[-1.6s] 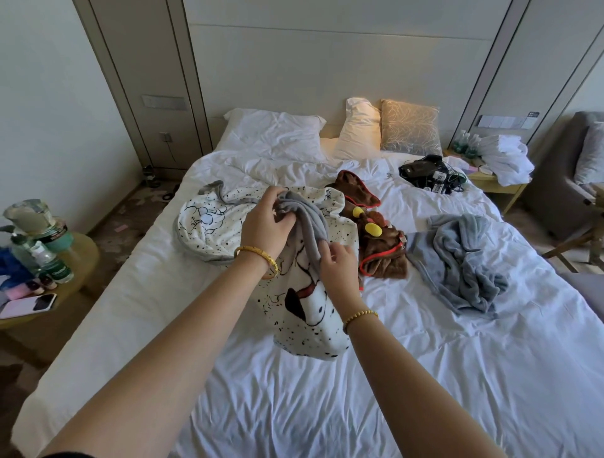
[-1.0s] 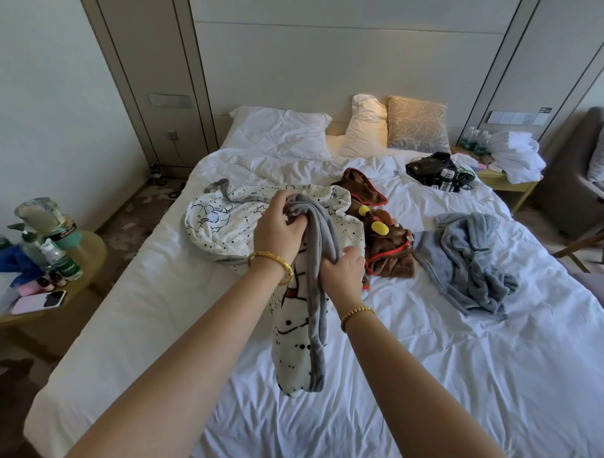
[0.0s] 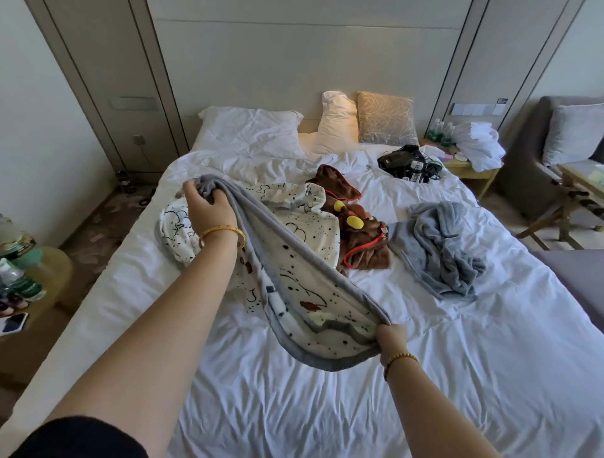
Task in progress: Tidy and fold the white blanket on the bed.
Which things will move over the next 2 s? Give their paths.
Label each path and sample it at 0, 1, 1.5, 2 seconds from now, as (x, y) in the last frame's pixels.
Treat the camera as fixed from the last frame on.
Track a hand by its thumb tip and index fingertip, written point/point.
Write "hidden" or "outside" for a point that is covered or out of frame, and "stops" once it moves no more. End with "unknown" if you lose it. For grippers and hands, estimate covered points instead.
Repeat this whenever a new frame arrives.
left hand: (207, 191)/(202, 181) (219, 196)/(215, 183) (189, 207)/(182, 198) (173, 217)/(162, 217)
right hand: (382, 333)/(377, 330) (395, 371)/(394, 364) (405, 356)/(399, 345) (403, 368)/(397, 358)

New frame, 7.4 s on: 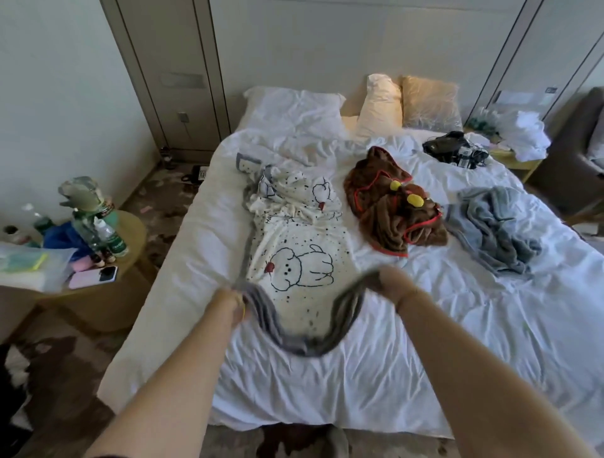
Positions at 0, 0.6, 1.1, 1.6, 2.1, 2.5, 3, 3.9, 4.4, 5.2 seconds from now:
white dog-print blanket with gray trim: (297, 253) (288, 276) (294, 210) (303, 108) (297, 271) (297, 283) (295, 272) (294, 226) (293, 227) (292, 231)
left hand: (240, 289)/(245, 285) (240, 310)/(241, 319) unknown
right hand: (372, 270)/(366, 267) (340, 330)/(345, 329) unknown

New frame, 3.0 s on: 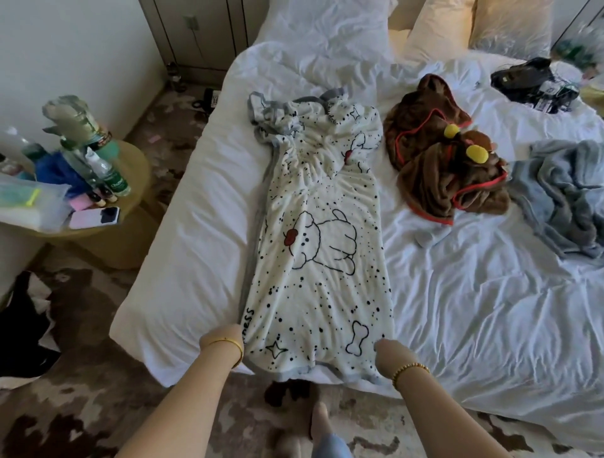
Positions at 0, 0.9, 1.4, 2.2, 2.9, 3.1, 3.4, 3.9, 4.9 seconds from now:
white dog-print blanket with gray trim: (318, 241) (319, 176) (317, 177) (316, 182) (315, 178) (319, 176) (320, 178) (313, 184) (303, 169)
left hand: (234, 340)/(231, 340) (283, 172)/(277, 172) (257, 165)/(255, 171) (274, 200)/(266, 194) (257, 175)/(254, 176) (287, 185)/(294, 174) (273, 181)/(269, 182) (237, 167)/(233, 166) (244, 167)/(239, 173)
right hand: (386, 356)/(378, 353) (304, 170)/(311, 177) (323, 176)/(320, 176) (312, 178)/(307, 186) (306, 187)/(306, 191) (306, 187)/(306, 193) (304, 184)/(305, 189) (256, 169)/(257, 163) (280, 139)/(275, 121)

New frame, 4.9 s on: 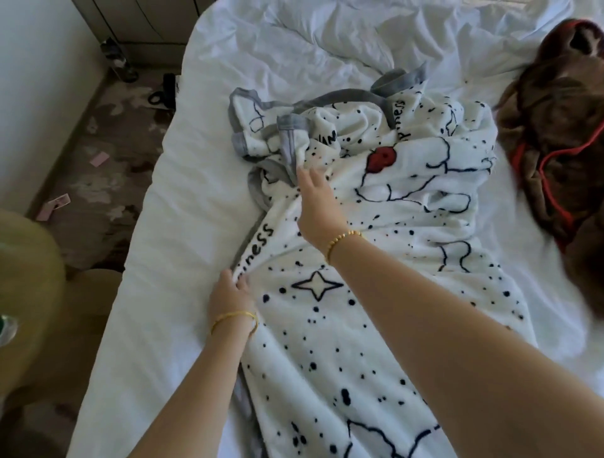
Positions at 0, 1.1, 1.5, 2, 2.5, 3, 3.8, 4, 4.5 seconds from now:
white dog-print blanket with gray trim: (373, 274) (378, 269) (388, 257) (375, 240) (385, 219) (399, 252) (387, 267) (384, 267) (388, 276)
left hand: (239, 273)/(229, 281) (306, 280)/(303, 300) (325, 298)/(325, 292) (282, 240)/(288, 243) (289, 197)/(275, 197) (317, 288)/(305, 285) (284, 239)/(278, 229) (233, 218)/(230, 217) (213, 216)/(228, 231)
right hand: (315, 210)/(297, 166) (339, 292)/(351, 299) (313, 227)/(352, 202) (361, 134)/(348, 143) (305, 205)/(315, 184) (324, 265)/(325, 271) (313, 218)/(311, 228) (297, 189)/(294, 215) (328, 191)/(319, 214)

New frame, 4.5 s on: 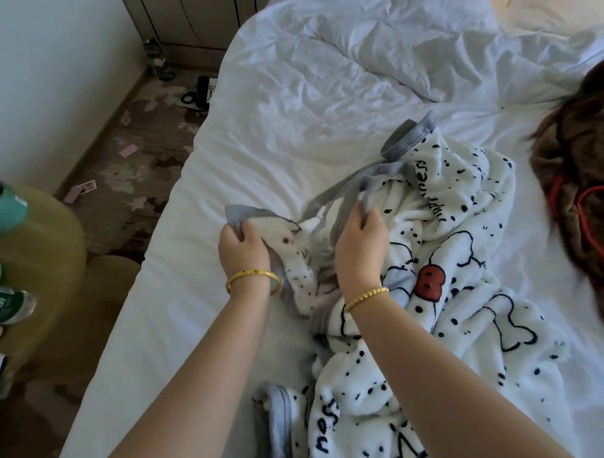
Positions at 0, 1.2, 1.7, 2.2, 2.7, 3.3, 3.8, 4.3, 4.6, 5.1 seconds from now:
white dog-print blanket with gray trim: (415, 297) (433, 303) (420, 280) (426, 298) (417, 305) (428, 314) (439, 323) (439, 332) stops
left hand: (242, 217)/(254, 233) (315, 211)/(325, 217) (363, 253)/(362, 249) (331, 252)/(325, 244) (333, 257)/(332, 251) (332, 237)/(334, 231) (341, 211)/(346, 208) (344, 232)/(352, 252) (344, 225)/(340, 223) (343, 226)/(344, 224)
right hand: (360, 204)/(349, 226) (306, 244)/(308, 200) (430, 196)/(468, 162) (393, 265)/(401, 252) (408, 228)/(401, 227) (382, 267)/(409, 223) (363, 235)/(363, 239) (410, 222)/(396, 213) (363, 255)/(357, 229) (373, 266)/(355, 234)

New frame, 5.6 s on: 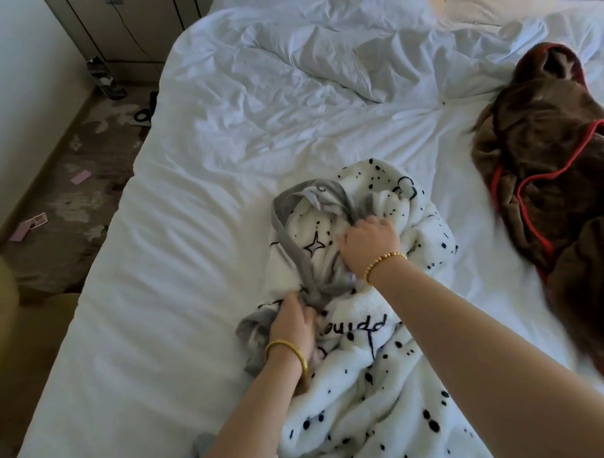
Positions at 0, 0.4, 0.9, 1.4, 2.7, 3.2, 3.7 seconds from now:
white dog-print blanket with gray trim: (359, 316) (376, 311) (379, 315) (382, 328) hidden outside (353, 169)
right hand: (340, 231)/(348, 235) (402, 207)/(419, 194) (393, 203)/(398, 217) (423, 207)/(415, 213) unknown

